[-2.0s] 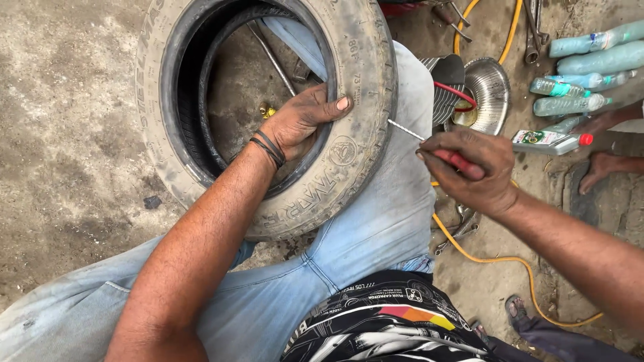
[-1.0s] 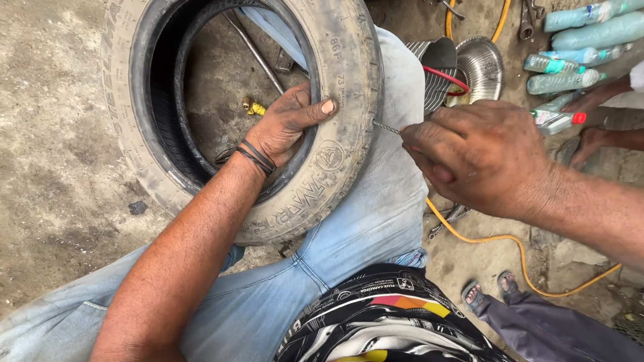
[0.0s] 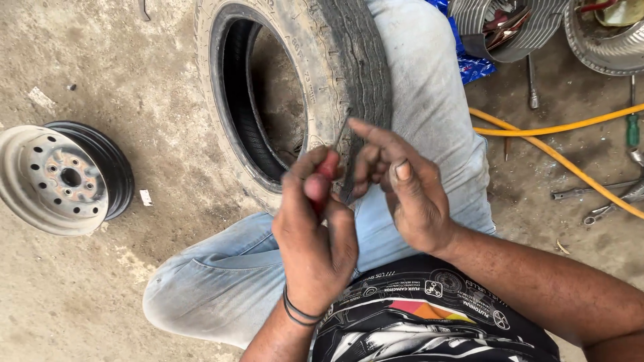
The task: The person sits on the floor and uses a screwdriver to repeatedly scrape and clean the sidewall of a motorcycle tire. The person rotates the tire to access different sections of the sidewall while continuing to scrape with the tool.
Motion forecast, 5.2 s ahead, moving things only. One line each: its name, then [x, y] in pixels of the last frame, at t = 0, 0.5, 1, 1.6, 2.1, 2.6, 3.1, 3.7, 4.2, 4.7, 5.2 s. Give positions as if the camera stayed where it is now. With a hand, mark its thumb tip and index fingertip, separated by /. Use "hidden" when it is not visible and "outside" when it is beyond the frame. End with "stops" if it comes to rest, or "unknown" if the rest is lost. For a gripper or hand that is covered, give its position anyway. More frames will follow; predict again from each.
dusty motorcycle tire: [292, 93] [291, 101] [289, 103] [290, 104] [292, 101] [291, 96] [281, 105] [269, 100] [229, 75] [228, 81] [229, 92]
red-handled screwdriver tool: [327, 167] [307, 162] [314, 177] [333, 116] [383, 145] [404, 139] [407, 154] [412, 138] [381, 121] [352, 115] [336, 123]
left hand: [333, 192]/[313, 145] [321, 167]/[300, 155] [327, 176]/[306, 164] [337, 135]/[324, 118] [384, 196]/[363, 134] [353, 115]/[285, 70] [350, 134]/[282, 87] [328, 106]/[315, 79] [303, 93]/[338, 79] [300, 86]/[336, 72] [296, 103]/[324, 82]
right hand: [401, 162]/[357, 126] [384, 134]/[380, 123] [375, 136]/[377, 123] [375, 137]/[375, 124] [385, 196]/[378, 131] [402, 153]/[389, 126] [401, 169]/[397, 144] [404, 151]/[390, 117] [393, 143]/[362, 109] [367, 137]/[355, 116] [330, 131]/[329, 114]

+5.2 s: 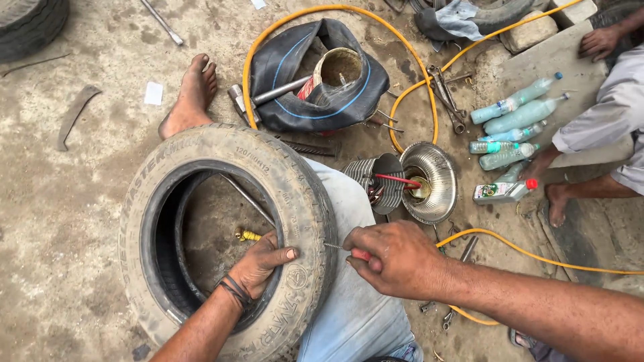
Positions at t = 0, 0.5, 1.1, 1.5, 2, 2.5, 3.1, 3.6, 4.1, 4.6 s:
dusty motorcycle tire: [227, 241] [236, 230] [230, 226] [230, 232] [232, 230] [239, 227] [225, 222] [228, 228] [226, 233] [228, 239]
red-handled screwdriver tool: [358, 254] hidden hidden hidden [344, 214] [375, 225] [358, 226] [405, 215] [389, 232] [388, 214]
left hand: [296, 246]/[305, 230] [293, 247]/[300, 230] [290, 242]/[296, 230] [292, 248]/[299, 231] [303, 239]/[312, 227] [315, 219]/[328, 209] [321, 219]/[337, 208] stops
right hand: [353, 261]/[353, 248] [322, 248]/[329, 243] [336, 260]/[335, 245] [330, 241]/[334, 230] [344, 226]/[348, 217] [391, 235]/[375, 225] [383, 244]/[363, 233] [397, 227]/[404, 215] [392, 236]/[382, 229] [398, 218]/[386, 216]

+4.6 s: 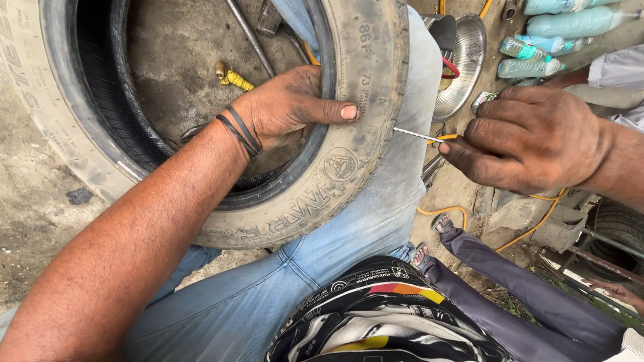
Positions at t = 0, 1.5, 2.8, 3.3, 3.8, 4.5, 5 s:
dusty motorcycle tire: [201, 88] [204, 101] [197, 109] [194, 104] [193, 99] [200, 101] [195, 97]
red-handled screwdriver tool: [451, 144] [424, 149] [455, 99] [403, 159] [452, 141] [408, 177] [434, 139]
left hand: [351, 118]/[366, 100] [342, 114]/[358, 98] [336, 125]/[359, 107] [338, 114]/[358, 97] [332, 108]/[350, 98] [332, 108]/[347, 102] [326, 113]/[343, 106]
right hand: [457, 153]/[451, 147] [432, 152]/[443, 145] [438, 126]/[443, 102] [408, 180]/[407, 173] [433, 149]/[456, 140] [409, 191]/[413, 192] [419, 148]/[426, 130]

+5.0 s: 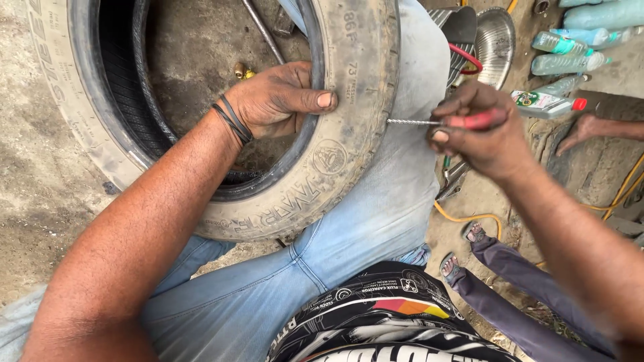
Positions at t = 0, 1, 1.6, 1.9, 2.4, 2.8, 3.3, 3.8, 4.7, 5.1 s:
dusty motorcycle tire: [209, 86] [208, 88] [216, 90] [210, 81] [193, 80] [200, 70] [207, 72] [197, 78] [210, 63] [193, 51]
red-handled screwdriver tool: [451, 122] [435, 159] [466, 122] [431, 137] [387, 146] [381, 148] [377, 143] [373, 56] [411, 156] [421, 147]
left hand: [332, 97]/[353, 92] [326, 93]/[347, 88] [329, 99]/[350, 97] [335, 99]/[351, 98] [329, 91]/[342, 87] [322, 88]/[331, 83] [318, 87]/[329, 82] [319, 104]/[330, 90] [299, 97]/[307, 87] [310, 100]/[321, 96]
right hand: [434, 133]/[442, 114] [420, 158]/[432, 147] [455, 140]/[455, 110] [436, 152]/[432, 130] [391, 167]/[395, 153] [375, 179]/[389, 158] [358, 186]/[375, 160] [361, 78]/[368, 69] [397, 161]/[415, 147] [412, 153]/[427, 148]

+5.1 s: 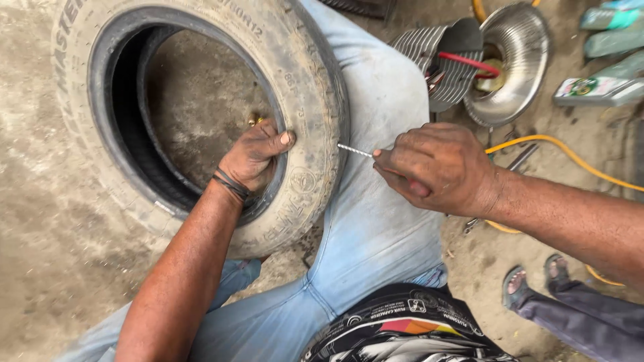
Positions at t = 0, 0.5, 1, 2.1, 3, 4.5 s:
dusty motorcycle tire: [201, 119] [202, 120] [258, 107] [151, 152] [151, 152] [205, 143]
red-handled screwdriver tool: [384, 161] [365, 141] [368, 146] [279, 83] [299, 149] [331, 116]
left hand: [288, 136]/[309, 125] [289, 113]/[299, 102] [270, 86]/[294, 71] outside [194, 274]/[204, 261] [236, 114]/[262, 101]
right hand: [379, 167]/[387, 162] [356, 148]/[362, 135] [352, 155]/[366, 138] [266, 97]/[272, 81] [287, 173]/[296, 143] [329, 131]/[328, 109]

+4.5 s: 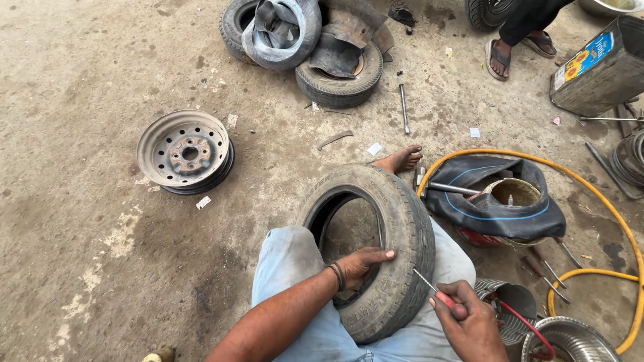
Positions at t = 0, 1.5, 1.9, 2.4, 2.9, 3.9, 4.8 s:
dusty motorcycle tire: [366, 249] [350, 247] [368, 240] [388, 215] [381, 213] [388, 218] [393, 225]
red-handled screwdriver tool: [441, 296] [461, 305] [462, 298] [465, 288] [448, 283] hidden [406, 288]
left hand: [390, 251]/[399, 258] [400, 269]/[415, 265] [414, 265]/[425, 264] [418, 258]/[429, 254] [420, 257]/[431, 258] [409, 257]/[418, 254] [406, 249]/[417, 252]
right hand: [434, 302]/[441, 291] [450, 306]/[456, 299] [428, 292]/[434, 282] [458, 292]/[466, 285] [446, 298]/[447, 289] [415, 273]/[420, 271] [386, 292]/[398, 292]

